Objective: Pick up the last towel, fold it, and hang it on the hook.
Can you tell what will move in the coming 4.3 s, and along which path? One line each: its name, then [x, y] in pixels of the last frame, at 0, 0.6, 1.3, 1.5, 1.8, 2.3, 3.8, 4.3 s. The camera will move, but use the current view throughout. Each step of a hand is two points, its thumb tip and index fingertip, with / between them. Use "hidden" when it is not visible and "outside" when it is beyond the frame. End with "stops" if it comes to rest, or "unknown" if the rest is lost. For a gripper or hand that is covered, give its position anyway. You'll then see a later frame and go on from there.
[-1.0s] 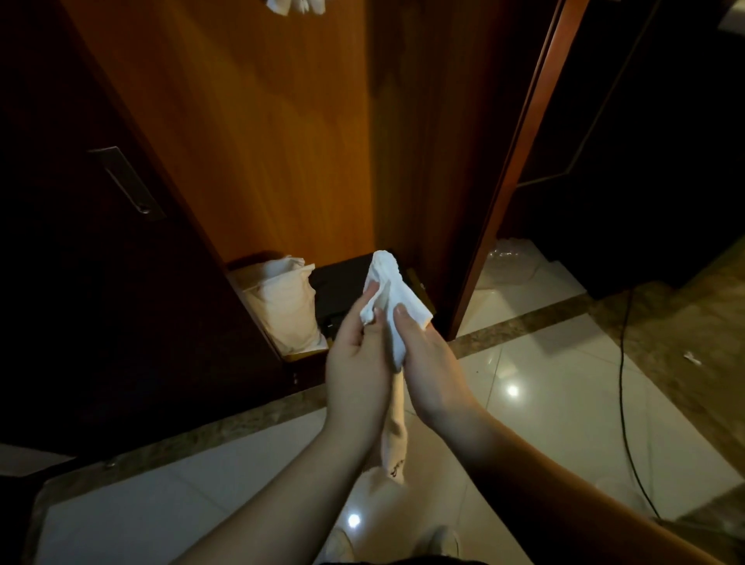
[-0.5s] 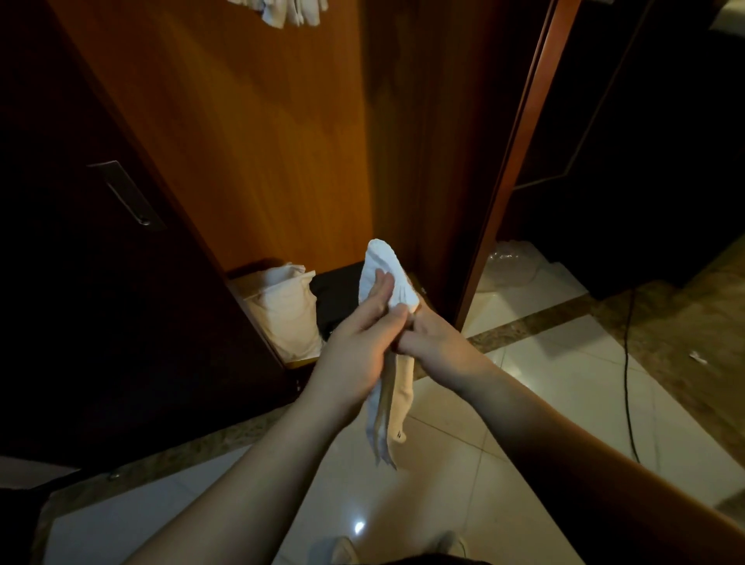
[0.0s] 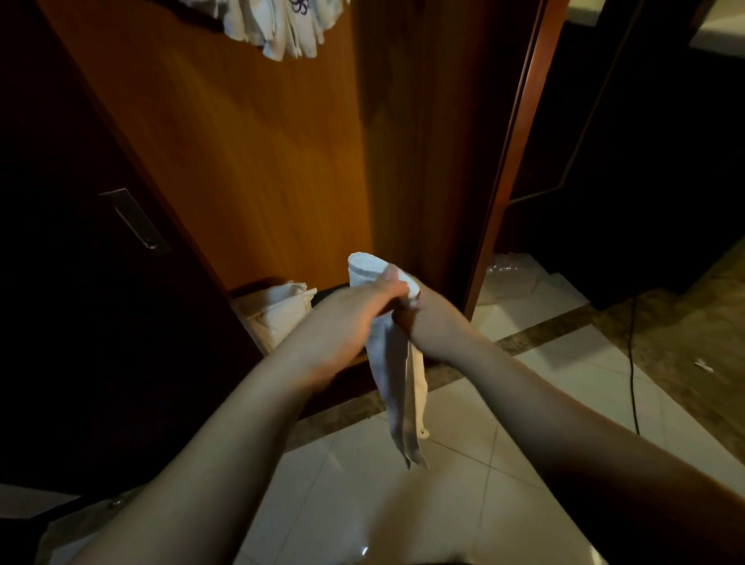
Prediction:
white towel: [393, 355] [405, 294] [374, 235] [372, 228] [374, 219] [384, 199] [440, 190] [462, 138]
left hand: [398, 274]/[396, 287] [397, 258]/[406, 248] [361, 102]/[348, 112] [357, 79]/[349, 89] [357, 43]/[347, 54] outside/[359, 7] [419, 245]/[420, 241] [406, 303]/[414, 285]
right hand: [386, 305]/[373, 295] [427, 183]/[379, 134] [390, 253]/[384, 243] [394, 238]/[412, 211] [389, 214]/[400, 210] [411, 189]/[420, 174] [456, 121]/[440, 134] [499, 58]/[487, 70]

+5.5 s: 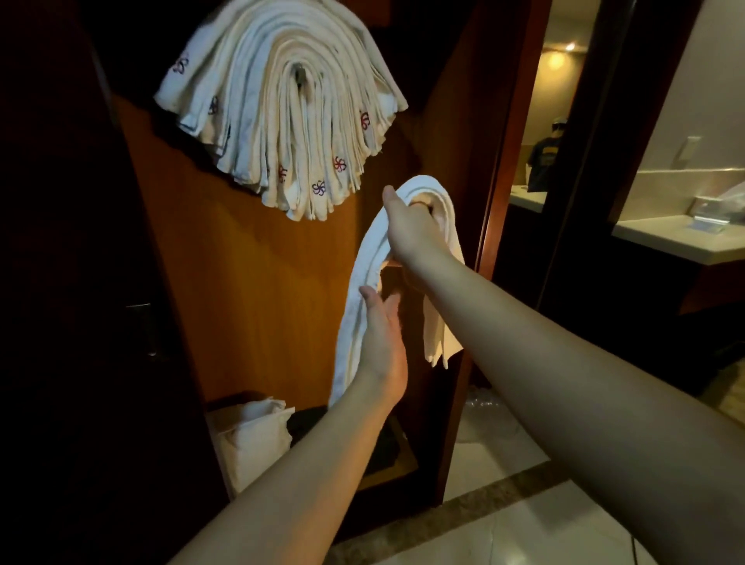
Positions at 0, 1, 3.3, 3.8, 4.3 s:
white towel: [375, 242] [329, 111] hidden outside outside
left hand: [373, 286]/[395, 291] [246, 91]/[254, 102] unknown
right hand: [389, 184]/[397, 206] [414, 105]/[397, 125] unknown

